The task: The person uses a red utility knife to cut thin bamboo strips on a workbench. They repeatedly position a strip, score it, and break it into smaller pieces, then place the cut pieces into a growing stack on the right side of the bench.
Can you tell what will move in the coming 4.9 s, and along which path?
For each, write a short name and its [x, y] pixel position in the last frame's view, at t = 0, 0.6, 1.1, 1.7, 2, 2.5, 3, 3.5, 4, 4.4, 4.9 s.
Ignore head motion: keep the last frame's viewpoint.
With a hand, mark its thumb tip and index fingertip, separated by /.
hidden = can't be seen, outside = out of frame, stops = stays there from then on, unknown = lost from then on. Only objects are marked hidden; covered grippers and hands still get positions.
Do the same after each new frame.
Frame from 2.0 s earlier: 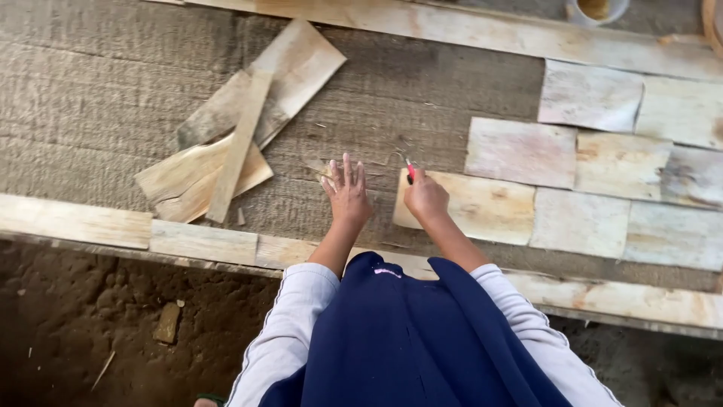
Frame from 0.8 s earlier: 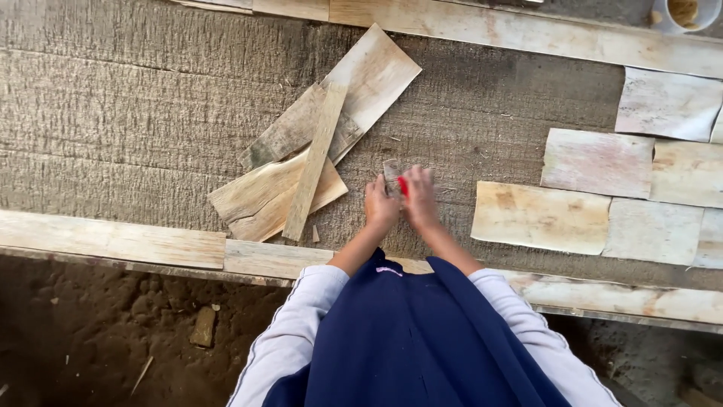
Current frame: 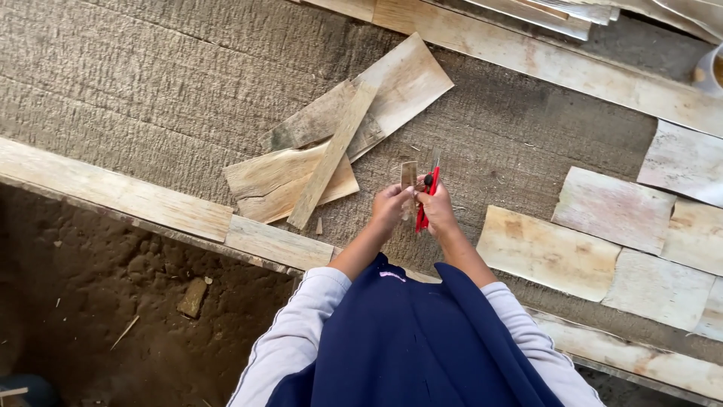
red utility knife: [429, 192] [340, 165] [318, 159] [361, 158] [378, 157] [361, 156] [254, 128] [239, 88] [235, 117] [304, 138] [365, 166]
long pale veneer sheet: [386, 99] [386, 99] [386, 99] [386, 99] [386, 99] [386, 99] [269, 45] [256, 45] [221, 58] [219, 51] [242, 93]
narrow wooden straightedge strip: [333, 155] [333, 155] [320, 155] [364, 151] [381, 155] stops
cracked tan veneer piece: [288, 182] [288, 182] [287, 183] [306, 147] [287, 125] [303, 148] [211, 91] [147, 80] [178, 94] stops
grey stained veneer piece: [316, 124] [316, 124] [316, 124] [316, 124] [316, 124] [316, 124] [243, 101] [254, 88] stops
bunch of wood scraps: [408, 183] [317, 172] [217, 134] [217, 134] [217, 134] [217, 134] hidden hidden hidden hidden hidden
left hand: [414, 191]/[412, 190] [301, 153]/[302, 155] [250, 162]/[243, 147] [258, 137]/[259, 135] [244, 130]/[253, 137] [255, 130]/[261, 130] [168, 111]/[171, 108] [150, 98]/[150, 84] [229, 97]/[238, 103] [216, 88]/[222, 90] [253, 126]/[256, 123]
right hand: [408, 193]/[416, 178] [328, 175]/[332, 150] [290, 170]/[326, 158] [330, 163]/[353, 166] [360, 158]/[377, 157] [342, 152]/[352, 151] [240, 110]/[250, 119] [234, 92]/[234, 88] [230, 113]/[227, 118] [289, 125]/[297, 123] [342, 166]/[384, 170]

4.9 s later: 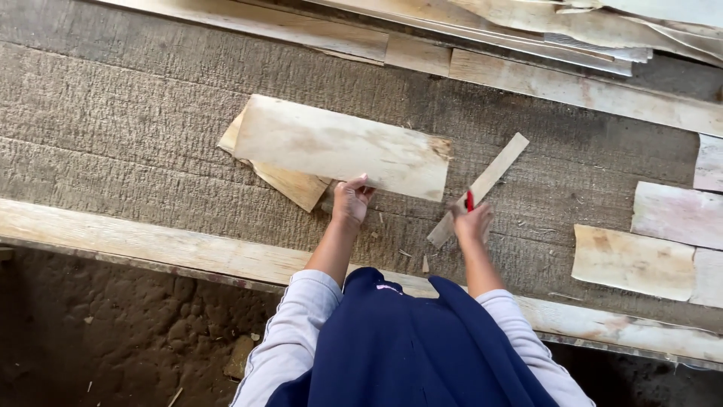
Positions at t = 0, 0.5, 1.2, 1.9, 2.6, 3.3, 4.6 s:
red utility knife: [470, 201] [521, 207] [496, 222] [492, 226] [518, 213] [501, 215] [503, 177]
long pale veneer sheet: [342, 147] [376, 167] [420, 188] stops
narrow wooden straightedge strip: [479, 190] [523, 175] [494, 196] [483, 195] stops
left hand: [367, 176]/[362, 174] [409, 195]/[409, 198] [455, 206]/[461, 198] [479, 201]/[484, 179] [483, 206]/[488, 177] [483, 209]/[488, 177] [479, 214]/[486, 175]
right hand: [449, 204]/[487, 203] [515, 211]/[518, 208] [484, 230]/[507, 206] [491, 236]/[498, 208] [504, 218]/[516, 210] [494, 221]/[498, 215] [493, 183]/[503, 186]

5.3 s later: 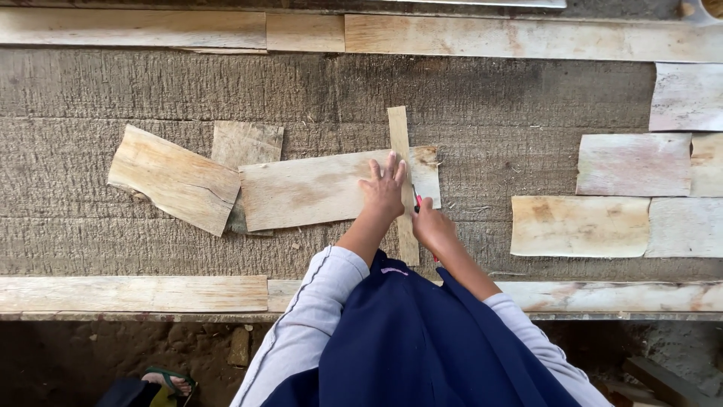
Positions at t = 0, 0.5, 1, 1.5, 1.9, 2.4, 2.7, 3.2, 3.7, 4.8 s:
red utility knife: [419, 207] [429, 234] [416, 164] [418, 186] [419, 213] [431, 208] [414, 162] [417, 191] [435, 219] [400, 217]
long pale veneer sheet: [338, 187] [337, 190] [336, 187] [335, 189] [336, 188] [336, 188] [333, 187] [335, 188] [322, 192] [321, 192]
small knotted veneer offcut: hidden hidden hidden hidden hidden hidden hidden hidden [428, 179] [369, 233]
left hand: [393, 209]/[400, 166] [395, 212]/[400, 166] [395, 212]/[400, 165] [398, 216]/[400, 167] [398, 216]/[400, 166] [398, 217]/[401, 166] [398, 216]/[401, 165] [400, 215]/[400, 165] [398, 218]/[400, 166] [352, 227]/[349, 214]
right hand: [408, 214]/[421, 213] [421, 247]/[432, 244] [404, 172]/[418, 170] [407, 191]/[419, 192] [410, 222]/[422, 223] [419, 217]/[431, 219] [402, 172]/[418, 169] [408, 200]/[420, 198] [428, 225]/[438, 220] [384, 236]/[406, 220]

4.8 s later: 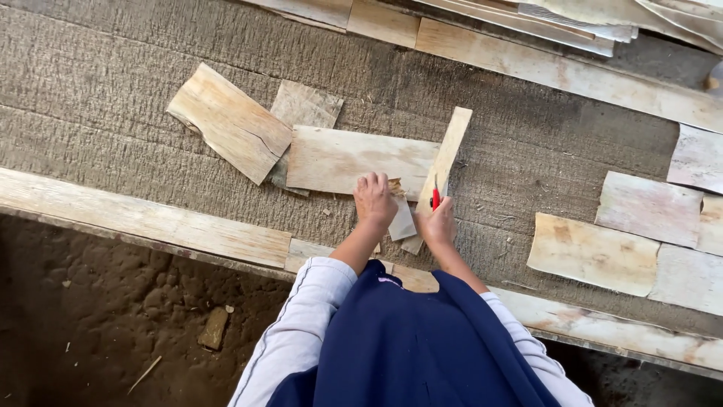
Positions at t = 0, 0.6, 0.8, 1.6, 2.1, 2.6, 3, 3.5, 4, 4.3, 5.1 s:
red utility knife: [435, 199] [395, 188] [384, 193] [377, 190] [413, 192] [429, 187] [468, 193] [591, 218] [640, 172] [639, 153] [630, 142]
long pale veneer sheet: [364, 162] [363, 164] [361, 164] [363, 163] [359, 150] [356, 89] [439, 135] [559, 154] [601, 129] [609, 118] [619, 114]
narrow wooden straightedge strip: [438, 179] [433, 173] [433, 173] [433, 173] [433, 172] [457, 171] stops
small knotted veneer offcut: [399, 211] [384, 225] stops
left hand: [384, 202]/[384, 188] [354, 193]/[356, 182] [356, 189]/[361, 176] [357, 198]/[358, 205] [362, 177]/[351, 184] [369, 136]/[371, 133] [437, 167]/[438, 176] [544, 181]/[537, 185] [574, 157]/[568, 160] [586, 145]/[579, 149] [589, 133]/[584, 141]
right hand: [417, 213]/[439, 203] [393, 203]/[393, 179] [373, 204]/[375, 191] [378, 198]/[384, 178] [410, 198]/[420, 194] [425, 187]/[428, 188] [471, 166]/[471, 175] [598, 195]/[593, 200] [639, 175]/[635, 170] [638, 157]/[635, 152] [626, 148]/[630, 137]

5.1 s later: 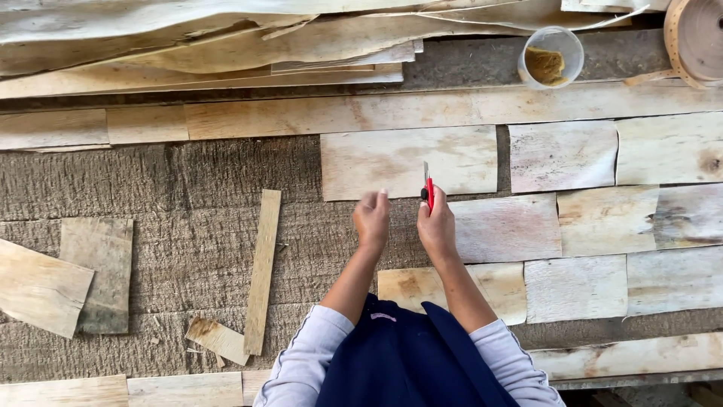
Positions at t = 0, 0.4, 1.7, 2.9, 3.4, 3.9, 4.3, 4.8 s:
left hand: [385, 192]/[388, 197] [337, 185]/[319, 174] [337, 189]/[329, 179] [343, 188]/[335, 177] [343, 188]/[334, 177] [344, 191]/[336, 177] [346, 194]/[337, 175] [349, 195]/[337, 174]

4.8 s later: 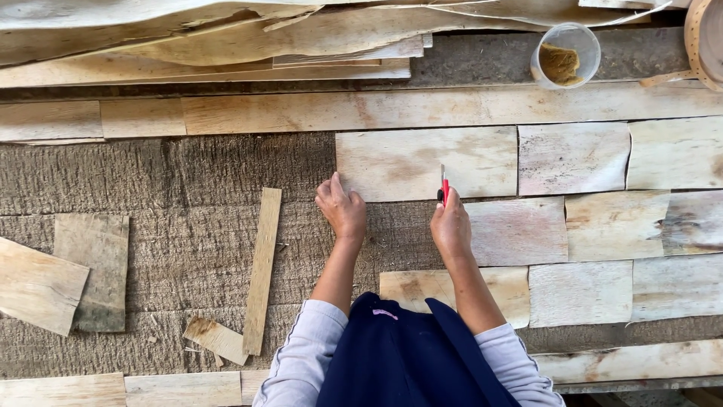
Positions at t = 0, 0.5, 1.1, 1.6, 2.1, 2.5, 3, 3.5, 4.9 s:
red utility knife: [444, 190] [444, 190] [445, 190] [445, 191] [459, 193] [460, 194] [441, 243] [437, 244] [495, 191]
right hand: [440, 207]/[448, 189] [440, 208]/[448, 189] [441, 207]/[448, 189] [441, 206]/[448, 189] [455, 209]/[462, 193] [453, 212]/[459, 195] [441, 239]/[440, 229] [437, 239]/[437, 232] [489, 202]/[497, 190]

